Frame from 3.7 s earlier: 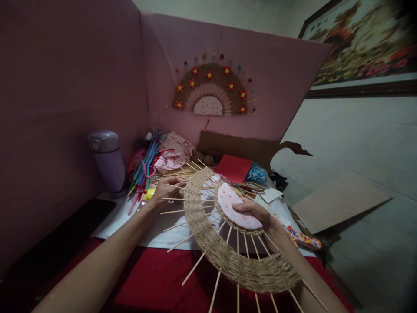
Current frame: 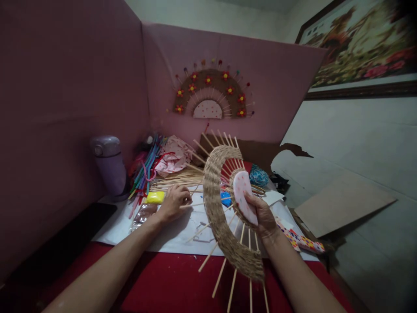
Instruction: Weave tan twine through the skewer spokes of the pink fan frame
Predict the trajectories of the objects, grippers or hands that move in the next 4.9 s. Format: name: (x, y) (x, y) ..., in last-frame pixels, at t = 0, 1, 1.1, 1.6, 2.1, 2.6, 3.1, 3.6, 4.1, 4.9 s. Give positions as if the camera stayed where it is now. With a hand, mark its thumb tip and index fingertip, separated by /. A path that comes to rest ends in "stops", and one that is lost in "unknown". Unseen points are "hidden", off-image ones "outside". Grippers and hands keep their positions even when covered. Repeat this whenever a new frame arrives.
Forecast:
pink fan frame with skewer spokes and woven twine: (231, 210) (256, 176) (257, 176) (260, 176) (260, 172) (232, 181) (214, 177) (193, 174) (194, 173) (190, 179)
left hand: (190, 202)/(192, 202) (189, 202)/(188, 202) (189, 202)/(187, 201) (185, 193)/(188, 188) (199, 198)/(197, 202) (218, 207)/(223, 210) (204, 195)/(208, 193) (190, 183)/(188, 181) (187, 182)/(186, 177) (185, 182)/(185, 178)
right hand: (242, 194)/(239, 190) (262, 181)/(262, 180) (264, 181)/(264, 180) (264, 181)/(264, 180) (255, 183)/(259, 182) (223, 198)/(223, 202) (226, 196)/(224, 196) (235, 201)/(235, 203) (245, 189)/(238, 189) (226, 199)/(224, 203)

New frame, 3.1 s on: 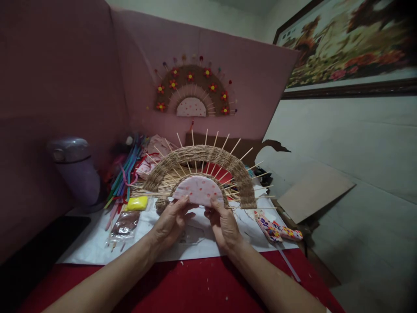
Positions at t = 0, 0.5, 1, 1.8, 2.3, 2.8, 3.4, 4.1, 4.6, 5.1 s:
pink fan frame with skewer spokes and woven twine: (199, 178) (177, 176) (177, 175) (173, 182) (166, 179) (163, 174) (163, 175) (160, 173) (174, 157) (186, 153)
left hand: (189, 198)/(194, 196) (174, 187)/(172, 184) (171, 186)/(170, 181) (168, 185)/(168, 182) (165, 184)/(163, 178) (166, 181)/(163, 176) (167, 182)/(165, 179) (166, 180)/(162, 176) (178, 162)/(174, 158) (186, 156)/(183, 151)
right hand: (212, 198)/(211, 197) (222, 201)/(221, 204) (230, 189)/(223, 189) (211, 201)/(210, 204) (214, 207)/(211, 206) (220, 205)/(219, 211) (214, 216)/(208, 213) (217, 216)/(212, 212) (229, 202)/(225, 200) (227, 200)/(224, 197)

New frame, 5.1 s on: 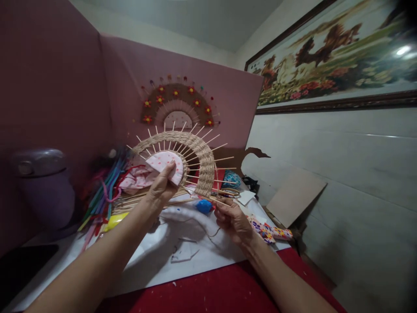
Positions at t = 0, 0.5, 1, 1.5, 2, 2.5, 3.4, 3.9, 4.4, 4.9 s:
pink fan frame with skewer spokes and woven twine: (175, 161) (181, 163) (175, 162) (170, 157) (172, 156) (172, 158) (179, 168) (179, 168) (174, 167) (170, 166)
left hand: (174, 164)/(171, 159) (181, 166)/(180, 163) (177, 164)/(174, 160) (178, 162)/(175, 160) (181, 161)/(179, 160) (180, 162)/(176, 160) (183, 166)/(182, 164) (183, 167)/(181, 164) (177, 166)/(175, 163) (174, 165)/(171, 162)
right hand: (218, 204)/(216, 203) (214, 207)/(211, 205) (214, 202)/(209, 199) (213, 202)/(209, 199) (216, 202)/(215, 205) (216, 201)/(216, 203) (215, 202)/(214, 206) (217, 200)/(216, 203) (219, 199)/(221, 205) (225, 199)/(224, 200)

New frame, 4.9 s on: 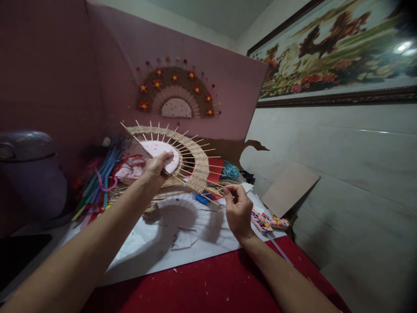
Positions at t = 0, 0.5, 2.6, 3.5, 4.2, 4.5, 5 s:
pink fan frame with skewer spokes and woven twine: (169, 155) (178, 160) (195, 161) (173, 152) (178, 154) (212, 168) (215, 167)
left hand: (173, 154)/(171, 150) (179, 158)/(181, 155) (187, 158)/(195, 156) (168, 151)/(173, 148) (173, 153)/(182, 151) (199, 166)/(212, 168) (201, 164)/(213, 167)
right hand: (226, 189)/(225, 190) (222, 188)/(221, 191) (224, 189)/(220, 185) (225, 195)/(221, 184) (201, 213)/(196, 207) (208, 211)/(197, 193) (208, 209)/(203, 200)

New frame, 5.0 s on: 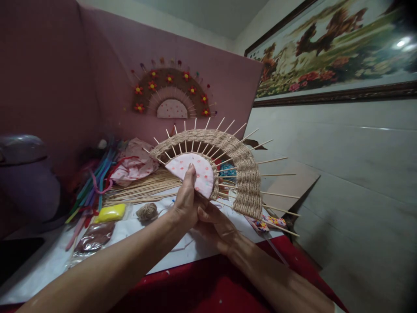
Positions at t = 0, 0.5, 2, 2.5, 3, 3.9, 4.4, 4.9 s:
pink fan frame with skewer spokes and woven twine: (207, 168) (203, 163) (226, 225) (216, 238) (202, 255) (199, 259) (197, 265) (198, 260)
left hand: (193, 165)/(206, 167) (194, 162)/(203, 171) (180, 191)/(178, 198) (175, 201)/(174, 200) (168, 193)/(172, 189) (165, 191)/(165, 187) (154, 202)/(171, 182) (157, 198)/(166, 188)
right hand: (199, 210)/(195, 201) (199, 210)/(200, 211) (228, 181)/(230, 189) (221, 187)/(221, 196) (203, 206)/(204, 209) (201, 207)/(202, 210) (199, 212)/(201, 215) (203, 207)/(203, 210)

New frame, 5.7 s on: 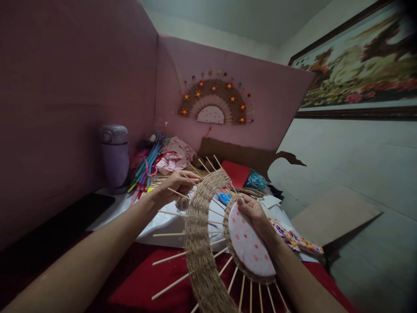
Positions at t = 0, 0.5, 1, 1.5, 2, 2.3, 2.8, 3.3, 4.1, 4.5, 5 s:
pink fan frame with skewer spokes and woven twine: (228, 242) (229, 239) (230, 238) (230, 236) (230, 235) (230, 236) (231, 233) stops
left hand: (199, 184)/(200, 184) (189, 167)/(185, 173) (189, 165)/(185, 171) (201, 181)/(197, 183) (200, 179)/(195, 182) (198, 176)/(188, 183) (178, 153)/(191, 180) (178, 156)/(196, 186) (196, 173)/(196, 183) (194, 180)/(193, 180) (197, 184)/(198, 184)
right hand: (238, 198)/(236, 202) (240, 196)/(239, 200) (240, 196)/(239, 200) (241, 194)/(241, 199) (241, 194)/(242, 198) (241, 194)/(242, 198) (245, 193)/(245, 198) (245, 192)/(245, 197) (247, 190)/(246, 196) (247, 190)/(247, 195) (248, 189)/(250, 196)

